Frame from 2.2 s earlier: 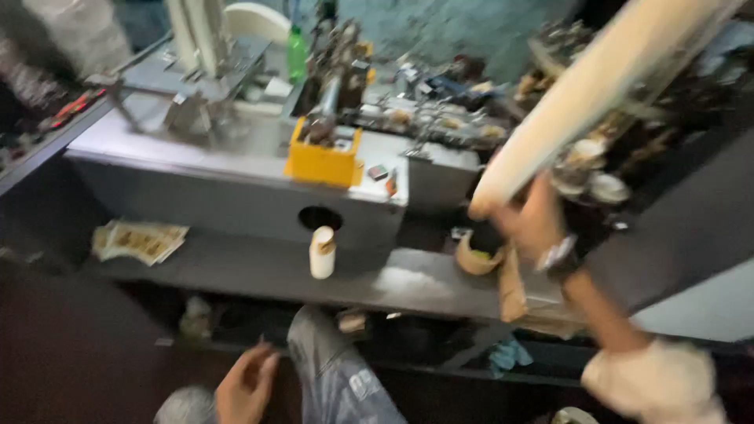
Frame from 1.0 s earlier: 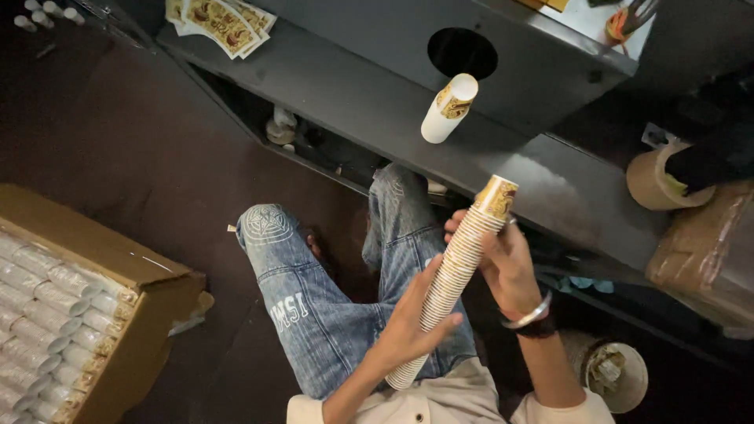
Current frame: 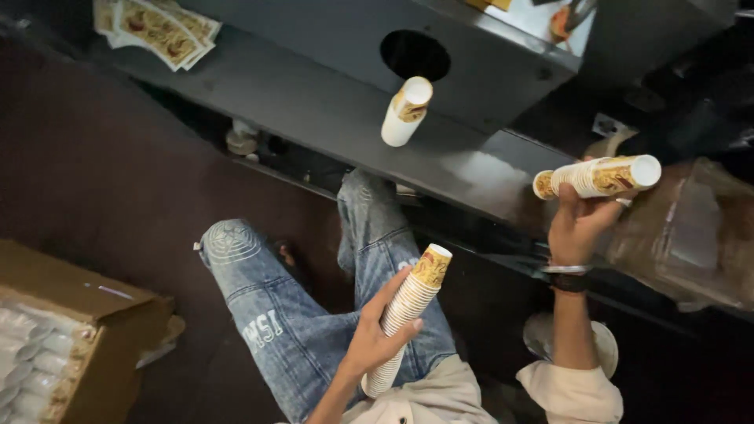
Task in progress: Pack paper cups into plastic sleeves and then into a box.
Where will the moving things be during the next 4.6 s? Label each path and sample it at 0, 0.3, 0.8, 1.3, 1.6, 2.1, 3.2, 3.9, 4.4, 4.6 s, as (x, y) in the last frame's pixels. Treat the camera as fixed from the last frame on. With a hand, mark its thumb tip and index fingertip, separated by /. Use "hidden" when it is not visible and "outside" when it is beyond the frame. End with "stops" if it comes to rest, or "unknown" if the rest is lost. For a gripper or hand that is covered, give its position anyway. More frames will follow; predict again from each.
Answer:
tall stack of paper cups: (406, 316) (412, 313) (419, 303) (425, 300) (405, 296) (401, 297) (411, 311) (413, 305) (418, 289) (421, 281)
few nested paper cups: (545, 184) (545, 184) (545, 184) (559, 172) (460, 169) (441, 204) (590, 168) hidden hidden hidden
left hand: (420, 325)/(408, 271) (425, 324)/(412, 269) (404, 282)/(387, 219) (455, 267)/(443, 206) (436, 245)/(424, 202) (434, 255)/(423, 213) (441, 288)/(434, 242) (419, 310)/(406, 255) (395, 395)/(384, 358) (390, 362)/(381, 326)
right hand: (565, 187)/(623, 174) (553, 216)/(578, 185) (433, 289)/(422, 261) (551, 190)/(583, 155) (459, 192)/(496, 143) (444, 208)/(431, 182) (606, 164)/(608, 143) outside (442, 257)/(440, 220) (443, 258)/(445, 211)

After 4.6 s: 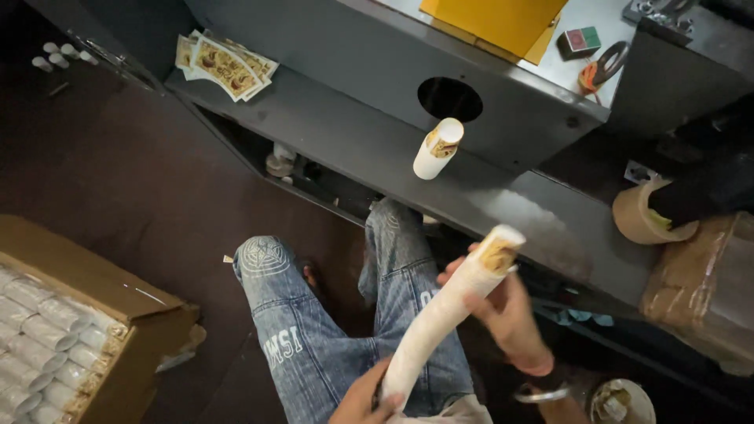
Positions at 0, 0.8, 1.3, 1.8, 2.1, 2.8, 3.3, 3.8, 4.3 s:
tall stack of paper cups: (442, 316) (535, 147) (527, 137) (574, 202) (533, 189) (593, 193) (517, 215) stops
few nested paper cups: hidden hidden hidden hidden hidden hidden hidden (589, 198) (559, 208)
left hand: (403, 397)/(397, 358) (462, 212)/(441, 185) (454, 204)/(430, 191) (452, 216)/(435, 203) (494, 236)/(472, 201) (474, 226)/(453, 210) (432, 290)/(430, 277) stops
right hand: (468, 294)/(472, 248) (467, 195)/(490, 167) (469, 177)/(502, 135) (539, 214)/(590, 178) (496, 218)/(527, 185) (552, 212)/(626, 177) (492, 227)/(520, 211) (566, 209)/(624, 188) (546, 216)/(583, 193)

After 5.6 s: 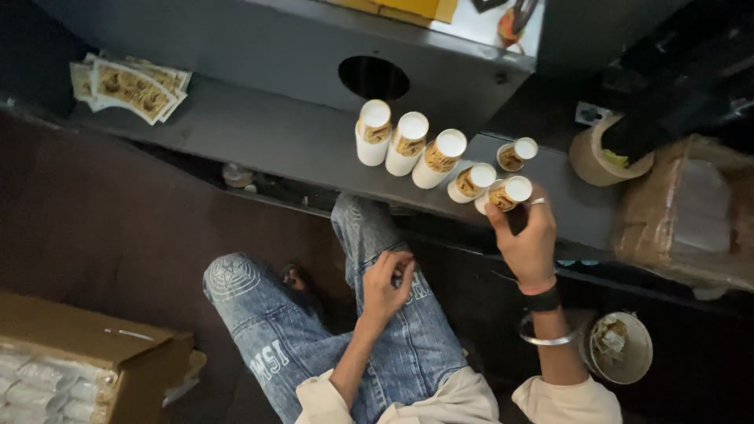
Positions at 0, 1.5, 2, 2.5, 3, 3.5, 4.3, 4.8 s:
tall stack of paper cups: (501, 197) (524, 180) (470, 171) stops
clear plastic sleeves: hidden hidden (704, 197) (731, 185) (421, 273) (349, 314) (372, 304) (353, 273)
left hand: (412, 263)/(410, 255) (413, 263)/(412, 256) (413, 262)/(410, 256) (415, 262)/(413, 255) (432, 281)/(432, 263) (336, 285)/(348, 275) (379, 310)/(389, 311) (323, 298)/(319, 281)
right hand: (487, 205)/(513, 185) (496, 189)/(528, 158) (667, 204)/(681, 193) (748, 200)/(749, 202) (430, 298)/(456, 254) (377, 347)/(372, 348) (372, 275)/(369, 273) (409, 259)/(409, 255)

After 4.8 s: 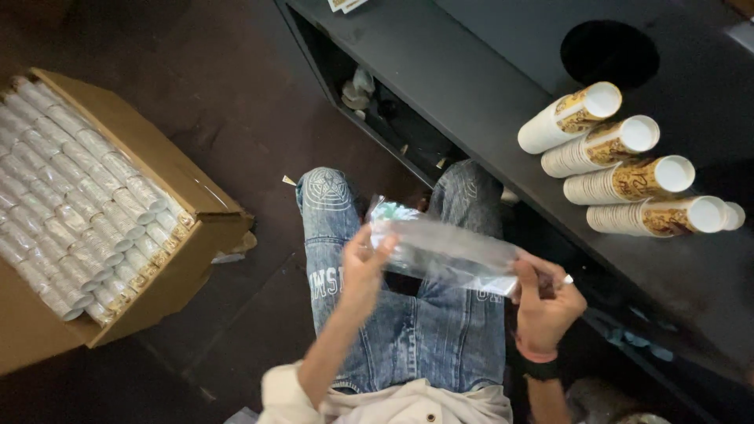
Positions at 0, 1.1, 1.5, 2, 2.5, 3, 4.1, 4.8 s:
tall stack of paper cups: (654, 217) (654, 217) (654, 217) (654, 217) (654, 217) (654, 217) (365, 356) outside
clear plastic sleeves: (445, 250) (459, 302) (432, 296) (416, 282) (422, 320) (604, 225) (402, 272) (283, 295)
left hand: (405, 257)/(405, 239) (469, 339)/(470, 302) (440, 265)/(448, 264) (432, 277)/(436, 269) (453, 329)/(467, 318) (648, 239)/(643, 228) (421, 283)/(430, 267) (274, 271)/(291, 261)
right hand: (512, 267)/(511, 262) (505, 266)/(508, 264) (507, 269)/(498, 269) (480, 268)/(467, 279) (451, 334)/(440, 327) (713, 225)/(722, 211) (450, 243)/(443, 235) (467, 255)/(449, 249)

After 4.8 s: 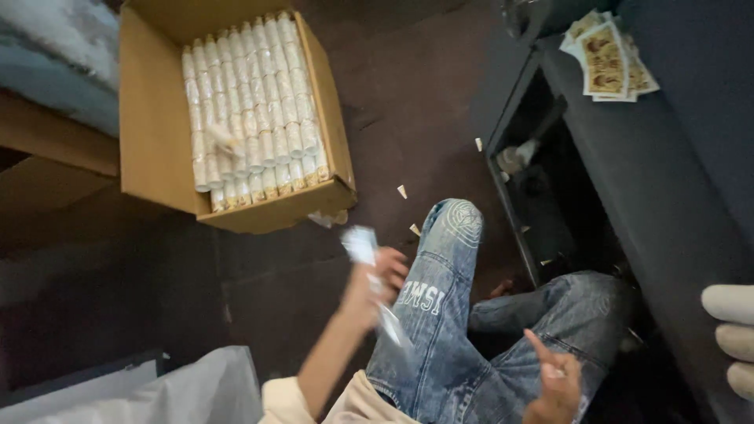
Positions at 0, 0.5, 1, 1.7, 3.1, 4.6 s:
short stack of paper cups: (742, 378) (742, 378) (742, 378) (742, 378) (742, 378) outside
clear plastic sleeves: (375, 283) (500, 358) (535, 359) (512, 363) (489, 373) (596, 398)
left hand: (383, 259)/(397, 261) (530, 369)/(535, 362) (519, 375)/(531, 309) (507, 396)/(524, 335) (511, 376)/(517, 376) (648, 399)/(643, 396)
right hand: (551, 364)/(532, 347) (529, 373)/(527, 328) (525, 360)/(532, 347) (509, 360)/(516, 349) (553, 382)/(542, 372) outside

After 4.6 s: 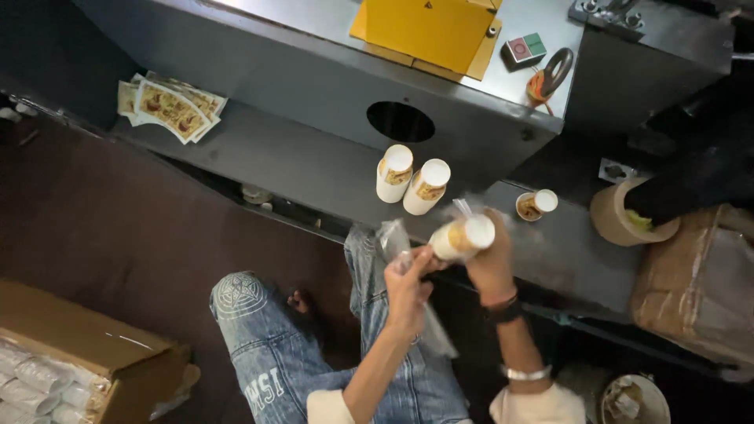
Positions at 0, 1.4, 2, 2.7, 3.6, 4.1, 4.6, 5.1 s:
clear plastic sleeves: (412, 283) hidden (366, 318) (366, 319) (359, 331) (350, 349) (351, 361) (394, 382)
right hand: (459, 238)/(469, 217) (359, 316)/(352, 307) (372, 317)/(373, 312) (387, 313)/(389, 316) (378, 318)/(375, 317) (395, 326)/(396, 335) (392, 321)/(383, 333) (413, 378)/(412, 380)

